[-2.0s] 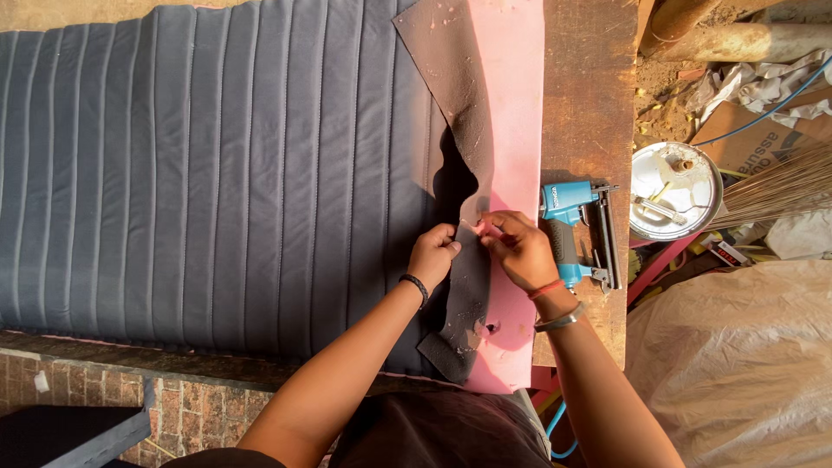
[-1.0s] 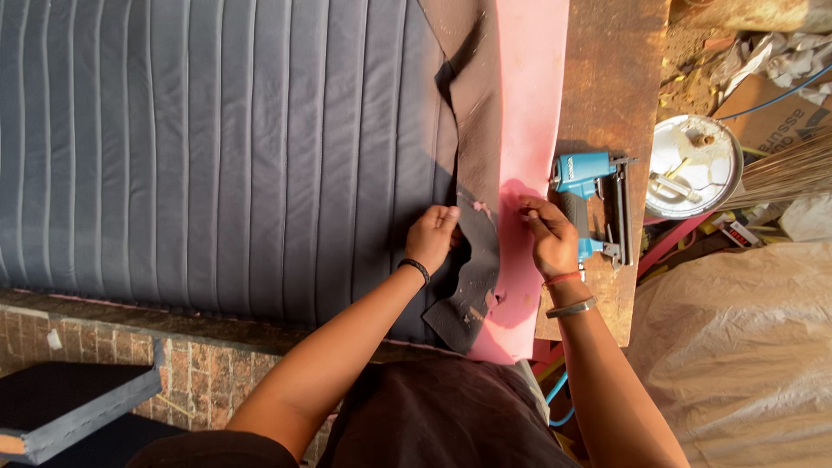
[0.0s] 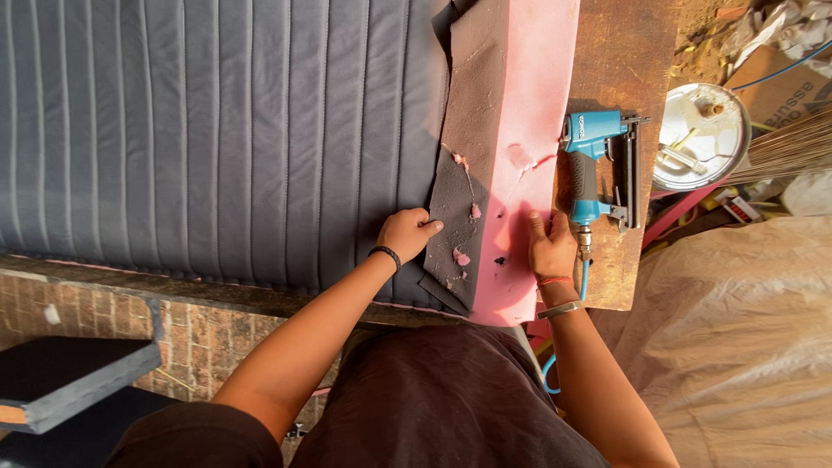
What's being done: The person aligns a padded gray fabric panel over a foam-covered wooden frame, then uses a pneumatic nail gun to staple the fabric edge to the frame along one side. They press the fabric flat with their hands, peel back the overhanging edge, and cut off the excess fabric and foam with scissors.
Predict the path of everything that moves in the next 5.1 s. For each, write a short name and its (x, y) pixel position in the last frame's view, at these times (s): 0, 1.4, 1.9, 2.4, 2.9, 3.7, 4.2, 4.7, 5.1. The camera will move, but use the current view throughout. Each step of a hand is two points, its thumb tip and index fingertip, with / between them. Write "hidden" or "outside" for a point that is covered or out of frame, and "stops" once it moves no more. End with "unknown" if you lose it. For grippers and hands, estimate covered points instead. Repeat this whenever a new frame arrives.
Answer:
gray padded fabric panel: (234, 140) (315, 0) (315, 0) (315, 0) (18, 150) outside (8, 95) (16, 102) outside
pink foam strip: hidden hidden hidden hidden (17, 187) (0, 191) (2, 142) outside outside
left hand: (440, 224)/(427, 229) (46, 320)/(61, 312) outside (17, 223)/(21, 215) (11, 194)/(23, 198) outside outside outside outside
right hand: (534, 209)/(546, 215) (75, 215)/(79, 191) outside/(4, 190) outside/(8, 211) (39, 218)/(59, 217) outside (13, 135)/(29, 135) (25, 89)/(46, 99) outside

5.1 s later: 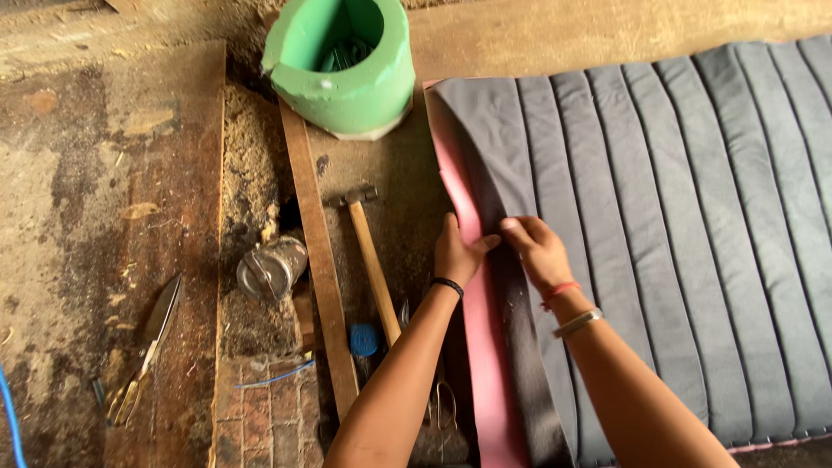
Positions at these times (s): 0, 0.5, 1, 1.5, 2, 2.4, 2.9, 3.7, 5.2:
gray padded fabric panel: (663, 254) (692, 243) (684, 213) (651, 243) (658, 257) (672, 260) (675, 266) (666, 321) (688, 294)
pink foam strip: (477, 286) (485, 252) (478, 227) (470, 269) (482, 280) (479, 259) (476, 257) (476, 293) (470, 278)
left hand: (495, 237)/(464, 229) (476, 219)/(457, 211) (493, 155)/(469, 161) (469, 238)/(464, 221) (492, 262)/(445, 221) (515, 285)/(513, 266) (502, 268)/(499, 267) (501, 365)/(490, 356) (512, 332)/(498, 322)
right hand: (509, 222)/(508, 225) (549, 210)/(548, 227) (521, 135)/(527, 164) (532, 214)/(523, 235) (536, 257)/(542, 275) (537, 260)/(541, 281) (540, 256)/(542, 276) (539, 347)/(558, 367) (542, 407)/(565, 412)

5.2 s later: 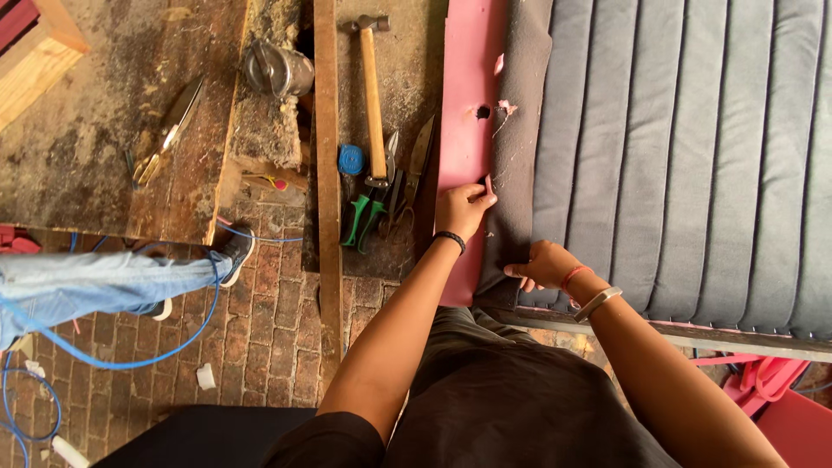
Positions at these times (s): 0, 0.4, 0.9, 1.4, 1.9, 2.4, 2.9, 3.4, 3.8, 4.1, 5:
gray padded fabric panel: (676, 162) (680, 163) (674, 158) (668, 158) (669, 156) (667, 168) (667, 169) (667, 176) (669, 173) (677, 162) (651, 139)
pink foam strip: (465, 137) (469, 133) (470, 134) (470, 135) (471, 133) (471, 138) (472, 137) (472, 140) (473, 138) (471, 132) (469, 110)
left hand: (494, 197)/(483, 189) (500, 197)/(495, 192) (496, 199)/(491, 199) (491, 197)/(489, 199) (497, 192)/(490, 194) (497, 193)/(496, 200) (492, 200)/(492, 199) (502, 199)/(498, 198) (477, 210)/(470, 204) (466, 225)/(442, 205) (394, 251)/(387, 236)
right hand: (505, 271)/(526, 282) (508, 191)/(512, 201) (511, 194)/(507, 194) (511, 191)/(510, 194) (507, 192)/(508, 192) (521, 191)/(521, 190) (529, 190)/(526, 195) (525, 192)/(525, 192) (528, 199)/(539, 201) (526, 208)/(539, 207) (536, 240)/(552, 217)

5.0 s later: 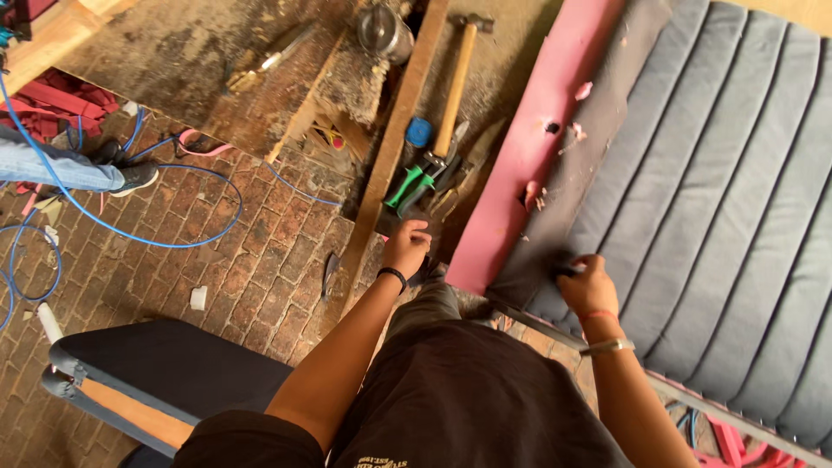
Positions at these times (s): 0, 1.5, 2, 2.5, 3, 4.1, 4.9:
gray padded fabric panel: (702, 214) (724, 295) stops
pink foam strip: (539, 137) (529, 182) (533, 177) (532, 177) (538, 167) (538, 182) (541, 174)
large brass-handled scissors: (463, 175) (485, 379) (474, 370) (472, 373) (489, 324) (515, 299) (538, 251)
left hand: (425, 239)/(424, 224) (483, 282)/(464, 256) (511, 261)/(507, 271) (476, 273)/(466, 280) (474, 276)/(467, 281) (517, 235)/(511, 223) (526, 210)/(519, 204)
right hand: (560, 275)/(582, 259) (456, 413)/(465, 428) (456, 403)/(450, 413) (446, 400)/(447, 401) (465, 340)/(460, 360) (492, 329)/(476, 358) (526, 276)/(516, 305)

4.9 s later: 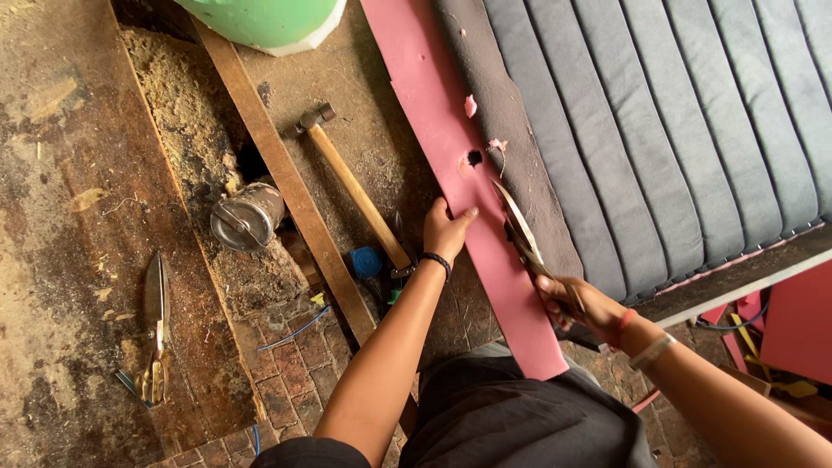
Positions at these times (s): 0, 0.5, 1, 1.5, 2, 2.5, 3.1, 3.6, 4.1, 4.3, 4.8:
gray padded fabric panel: (650, 143) (650, 143) (650, 143) (650, 143) (650, 143) (650, 143) (650, 143) (650, 143) (650, 143) (673, 108) (630, 144)
pink foam strip: (455, 169) (456, 168) (457, 171) (449, 160) (441, 148) (430, 133) (457, 181) outside outside outside hidden
large brass-handled scissors: (533, 255) (516, 220) (497, 174) (476, 121) (449, 59) outside (588, 152) outside outside outside outside
left hand: (474, 211)/(462, 208) (459, 176)/(447, 174) (449, 165)/(443, 166) (448, 169)/(441, 165) (444, 170)/(434, 164) (431, 173)/(424, 162) (449, 149)/(444, 140) outside (518, 185)/(505, 171) (497, 160)/(496, 144) (448, 247)/(442, 245)
right hand: (539, 277)/(552, 305) (525, 239)/(534, 266) (507, 197)/(519, 226) (482, 139)/(496, 167) (444, 80)/(471, 107) (421, 15)/(442, 46) (578, 182)/(588, 210) outside outside (809, 377)/(797, 384) (786, 355)/(769, 363)

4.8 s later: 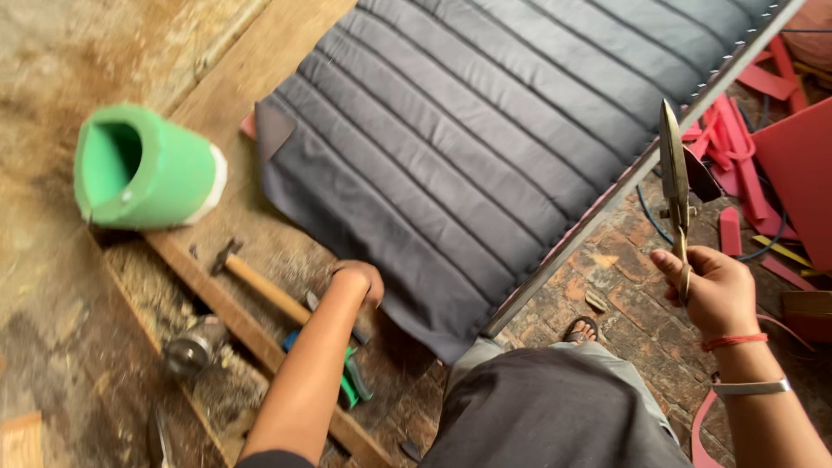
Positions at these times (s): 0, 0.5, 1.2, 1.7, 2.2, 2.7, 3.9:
gray padded fabric panel: (501, 143) (436, 89) (436, 89) outside outside outside outside
large brass-handled scissors: (677, 202) outside outside outside outside outside outside
left hand: (368, 297)/(367, 298) (655, 179)/(645, 181) outside outside outside outside outside
right hand: (657, 255)/(661, 269) (822, 205)/(817, 226) outside outside outside outside outside

